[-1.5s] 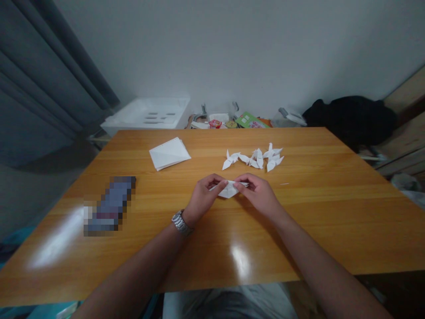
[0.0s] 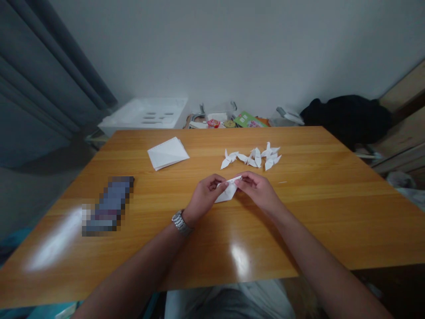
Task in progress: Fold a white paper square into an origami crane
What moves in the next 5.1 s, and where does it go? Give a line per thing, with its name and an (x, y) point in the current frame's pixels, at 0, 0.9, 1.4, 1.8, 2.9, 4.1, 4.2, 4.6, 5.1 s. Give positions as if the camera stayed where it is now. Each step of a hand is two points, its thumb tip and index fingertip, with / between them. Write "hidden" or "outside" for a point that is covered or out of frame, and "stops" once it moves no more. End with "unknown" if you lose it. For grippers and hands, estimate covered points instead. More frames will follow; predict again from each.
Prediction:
partly folded white origami paper: (228, 191) (230, 199) (227, 198) (229, 201) (230, 188) (234, 188) stops
left hand: (230, 184)/(226, 186) (232, 186)/(230, 189) (231, 185)/(227, 188) (232, 188)/(230, 190) (228, 182)/(226, 185) (225, 185)/(228, 183) (229, 192)/(233, 191) (230, 198)/(235, 194) (233, 197)/(236, 192)
right hand: (235, 182)/(235, 180) (235, 183)/(236, 185) (234, 183)/(235, 185) (234, 183)/(237, 187) (241, 175)/(243, 178) (238, 181)/(238, 182) (237, 181)/(237, 183) (237, 185)/(235, 185) (239, 196)/(235, 197)

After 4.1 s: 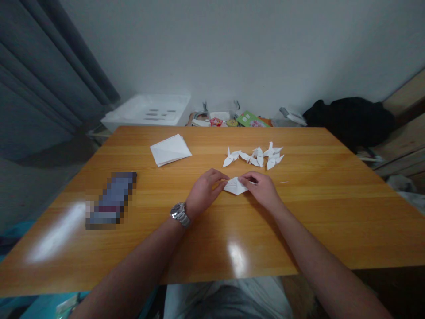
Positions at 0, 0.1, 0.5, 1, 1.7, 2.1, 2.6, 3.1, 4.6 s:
left hand: (227, 182)/(230, 180) (231, 189)/(234, 189) (231, 195)/(236, 192) (234, 195)/(237, 190) (236, 192)/(235, 191) (236, 192)/(234, 191) (235, 189)/(233, 189) (234, 186)/(231, 189) (231, 185)/(234, 183)
right hand: (240, 178)/(240, 180) (238, 179)/(238, 181) (238, 182)/(236, 182) (240, 194)/(236, 195) (240, 192)/(238, 193) (239, 192)/(239, 192) (240, 186)/(240, 190) (239, 188)/(241, 190) (241, 185)/(241, 180)

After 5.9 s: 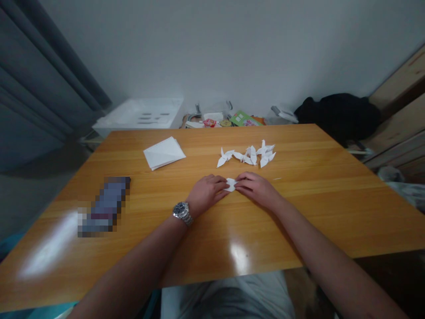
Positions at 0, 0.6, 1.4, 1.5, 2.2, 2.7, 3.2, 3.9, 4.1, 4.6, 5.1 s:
left hand: (229, 192)/(230, 189) (226, 183)/(226, 185) (227, 191)/(228, 191) (227, 191)/(229, 192) (231, 195)/(230, 193) (229, 190)/(228, 191) (228, 188)/(228, 188) (226, 190)/(227, 184) (225, 190)/(227, 187) (227, 195)/(229, 191) (228, 191)/(228, 188)
right hand: (238, 188)/(235, 190) (237, 183)/(237, 187) (235, 189)/(233, 188) (235, 194)/(233, 192) (235, 192)/(233, 195) (234, 189)/(234, 191) (234, 187)/(232, 188) (238, 187)/(238, 181) (237, 188)/(237, 183) (236, 193)/(234, 190) (237, 188)/(235, 188)

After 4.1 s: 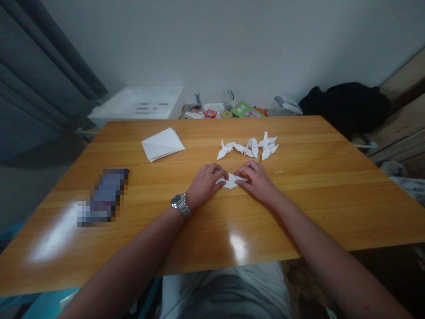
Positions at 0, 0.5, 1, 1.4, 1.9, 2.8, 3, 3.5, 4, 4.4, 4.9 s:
partly folded white origami paper: (230, 181) (231, 181) (231, 179) (229, 180) (232, 179) (226, 178) (223, 182) (223, 179) stops
right hand: (237, 181)/(237, 176) (236, 185)/(233, 183) (237, 180)/(235, 181) (235, 177)/(237, 182) (236, 177)/(236, 175) (232, 189)/(228, 187) (232, 188)/(225, 185) (230, 186)/(226, 186) (227, 184)/(225, 184) (226, 182)/(226, 182) (227, 178)/(226, 179)

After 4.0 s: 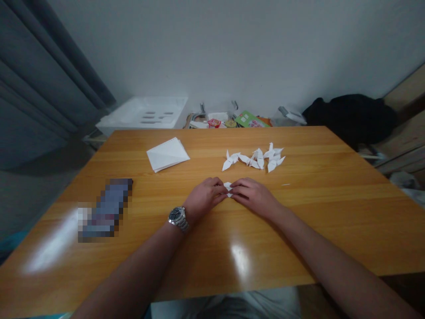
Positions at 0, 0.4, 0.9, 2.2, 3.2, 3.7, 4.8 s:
left hand: (227, 195)/(228, 194) (228, 193)/(228, 194) (227, 189)/(228, 186) (226, 205)/(229, 189) (215, 205)/(222, 191) (224, 195)/(223, 188) (225, 188)/(226, 187)
right hand: (233, 196)/(230, 195) (232, 193)/(231, 193) (233, 190)/(232, 190) (240, 202)/(230, 191) (237, 196)/(232, 192) (237, 196)/(231, 192) (240, 189)/(238, 191)

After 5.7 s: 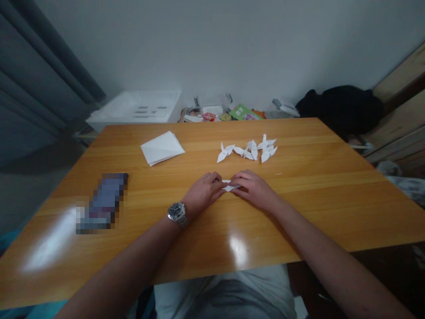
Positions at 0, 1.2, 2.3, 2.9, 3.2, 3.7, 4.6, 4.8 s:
left hand: (226, 190)/(229, 186) (227, 186)/(227, 187) (228, 189)/(230, 184) (227, 194)/(230, 186) (226, 195)/(229, 186) (223, 202)/(228, 187) (224, 197)/(228, 186) (224, 198)/(229, 186)
right hand: (232, 190)/(229, 189) (232, 186)/(232, 188) (233, 184)/(232, 185) (235, 186)/(232, 183) (238, 204)/(231, 185) (247, 196)/(238, 183) (235, 185)/(232, 184) (233, 188)/(227, 187)

